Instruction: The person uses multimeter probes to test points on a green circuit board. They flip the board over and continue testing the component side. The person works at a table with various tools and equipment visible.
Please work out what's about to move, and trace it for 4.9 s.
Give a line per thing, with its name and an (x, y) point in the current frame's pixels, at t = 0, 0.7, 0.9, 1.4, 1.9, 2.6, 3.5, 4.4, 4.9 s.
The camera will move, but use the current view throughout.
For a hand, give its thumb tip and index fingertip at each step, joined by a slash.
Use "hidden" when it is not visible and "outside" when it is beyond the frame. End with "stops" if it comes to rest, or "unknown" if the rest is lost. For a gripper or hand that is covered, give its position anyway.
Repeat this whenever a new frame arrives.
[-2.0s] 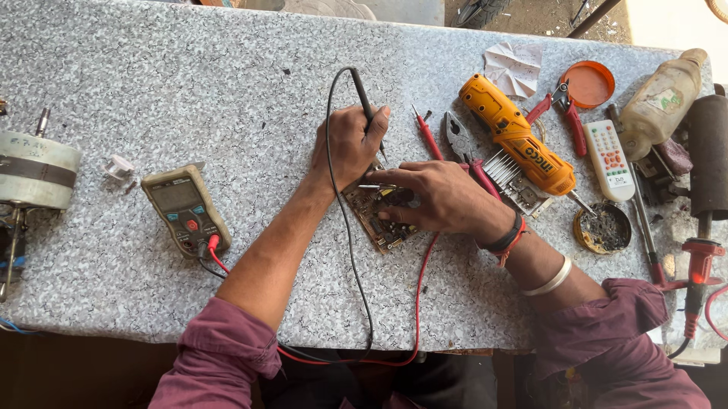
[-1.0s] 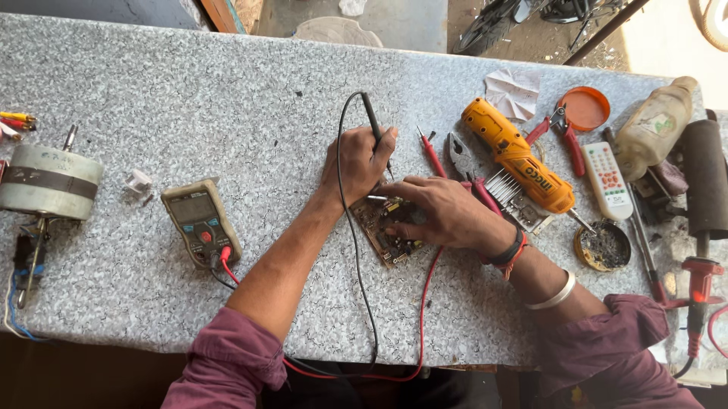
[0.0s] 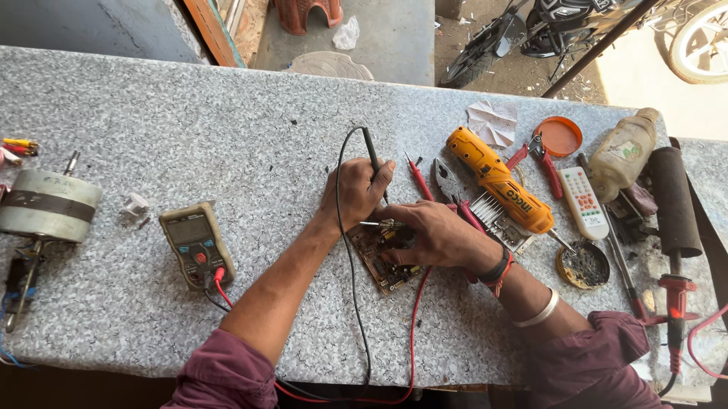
right hand: (389, 258)/(370, 217) (385, 261)/(372, 219) (385, 261)/(371, 218) (384, 260)/(370, 217) (384, 260)/(374, 219) (385, 259)/(373, 217) (383, 259)/(371, 217) (372, 227)/(365, 213) (382, 225)/(377, 212)

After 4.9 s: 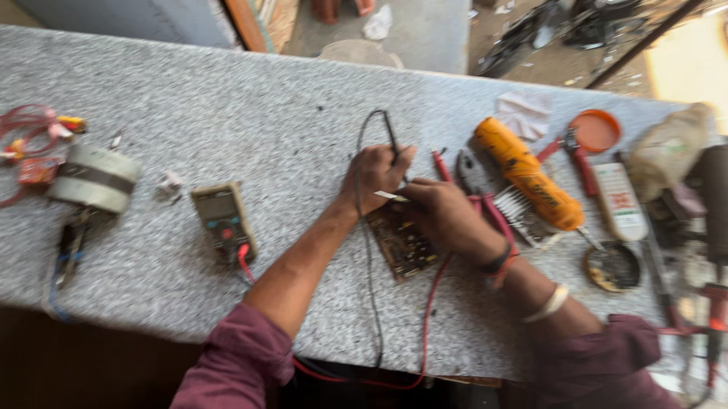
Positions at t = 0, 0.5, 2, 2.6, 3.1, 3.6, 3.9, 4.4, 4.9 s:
translucent yellowish tester screwdriver: (403, 200) (417, 199) (448, 160) (452, 164) (446, 177) (446, 174) (445, 177) (442, 172) (431, 168)
right hand: (402, 213)/(398, 200) (406, 209)/(410, 202) (451, 169)/(457, 151) (434, 180)/(416, 188) (420, 194)/(410, 195) (420, 191)/(412, 198) (419, 191)/(410, 197) (421, 186)/(408, 194) (414, 185)/(408, 202)

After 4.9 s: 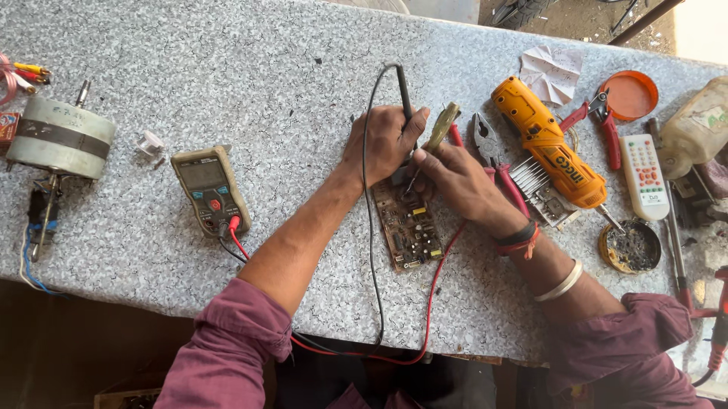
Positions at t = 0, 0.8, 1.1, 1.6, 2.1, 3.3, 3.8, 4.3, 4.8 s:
black multimeter probe: (405, 98) (404, 98) (400, 98) (396, 103) (391, 101) (390, 103) stops
translucent yellowish tester screwdriver: (438, 135) (444, 135) (439, 138) (434, 137) (426, 139) (427, 138) (424, 139) (425, 150) (427, 148)
circuit board: (407, 222) (408, 219) (403, 222) (399, 220) (395, 217) (392, 216) stops
left hand: (430, 110)/(409, 134) (430, 111)/(407, 136) (425, 112)/(406, 136) (419, 113)/(403, 134) (414, 114)/(396, 138) (412, 120)/(391, 138) stops
right hand: (418, 154)/(411, 172) (422, 159)/(416, 171) (414, 168)/(410, 174) (410, 162)/(405, 170) (405, 162)/(406, 169) (402, 164)/(400, 168) (393, 175)/(393, 159) (408, 165)/(409, 155) (412, 166)/(411, 156)

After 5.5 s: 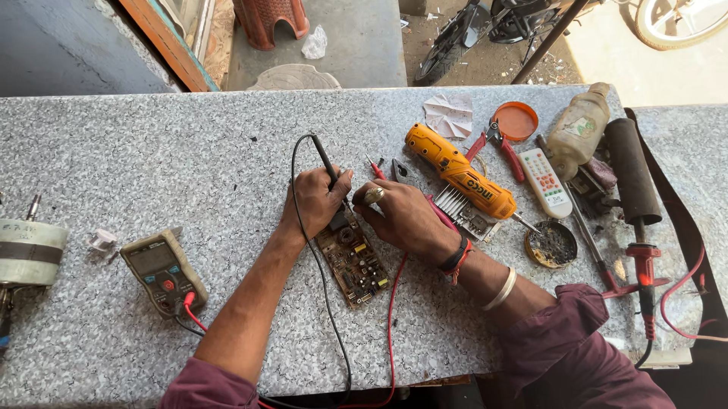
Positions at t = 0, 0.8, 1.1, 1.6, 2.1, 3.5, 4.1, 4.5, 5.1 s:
translucent yellowish tester screwdriver: (371, 197) (374, 195) (375, 196) (415, 202) (411, 224) (395, 192) (364, 211) stops
right hand: (359, 212)/(358, 203) (359, 211)/(359, 202) (359, 213)/(359, 204) (380, 190)/(412, 138) (370, 210)/(410, 157) (370, 208)/(365, 197) (350, 244)/(342, 232) stops

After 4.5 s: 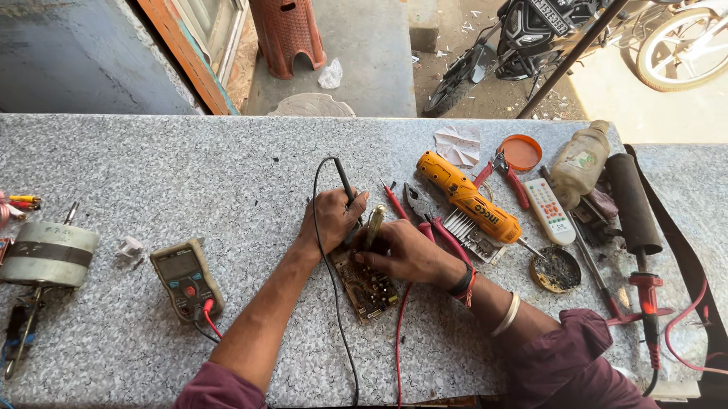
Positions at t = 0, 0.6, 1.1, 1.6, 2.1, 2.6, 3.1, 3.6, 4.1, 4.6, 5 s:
black multimeter probe: (346, 183) (345, 183) (346, 184) (347, 184) (356, 178) stops
translucent yellowish tester screwdriver: (373, 227) (373, 228) (372, 229) (382, 218) (408, 198) (405, 202) (422, 184) (408, 208) stops
circuit board: (364, 279) (364, 281) (364, 282) (366, 283) (375, 282) stops
left hand: (368, 195)/(354, 212) (368, 194)/(352, 213) (367, 194)/(349, 214) (368, 195)/(353, 215) (377, 191)/(364, 211) (382, 190)/(369, 209) (383, 191)/(367, 213) stops
right hand: (360, 261)/(354, 247) (360, 261)/(353, 248) (359, 262)/(353, 249) (365, 251)/(358, 239) (381, 227)/(378, 215) (381, 238)/(376, 227) (398, 212)/(394, 205) (389, 242)/(388, 226) (386, 244)/(386, 226) (387, 241)/(386, 226) (383, 241)/(382, 230)

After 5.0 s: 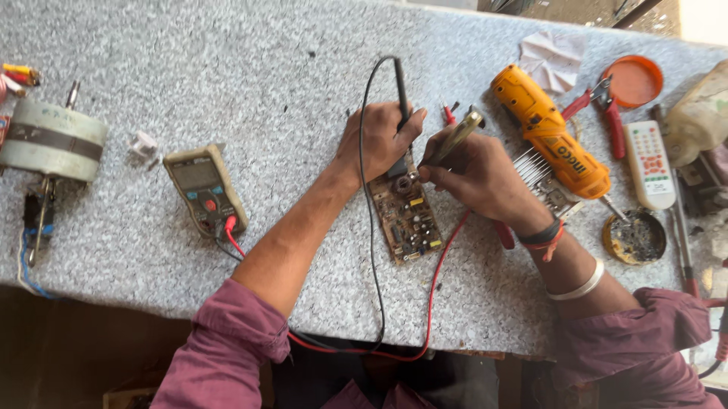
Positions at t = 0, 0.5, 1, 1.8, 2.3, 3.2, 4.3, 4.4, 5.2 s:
black multimeter probe: (403, 92) (395, 96) (391, 95) (385, 96) stops
translucent yellowish tester screwdriver: (454, 140) (440, 143) (438, 141) (430, 141) (431, 140) (499, 165) (490, 162) (496, 153) (418, 189)
circuit board: (406, 215) (399, 212) (396, 211) stops
left hand: (427, 112)/(403, 133) (419, 112)/(396, 131) (415, 110)/(394, 131) (409, 110)/(388, 131) stops
right hand: (424, 173)/(425, 161) (415, 176)/(420, 162) (409, 175)/(415, 158) (407, 173)/(412, 159) (407, 173)/(410, 158) (473, 162)/(520, 88) (465, 151)/(507, 79) (475, 137)/(515, 69) (411, 190)/(409, 174)

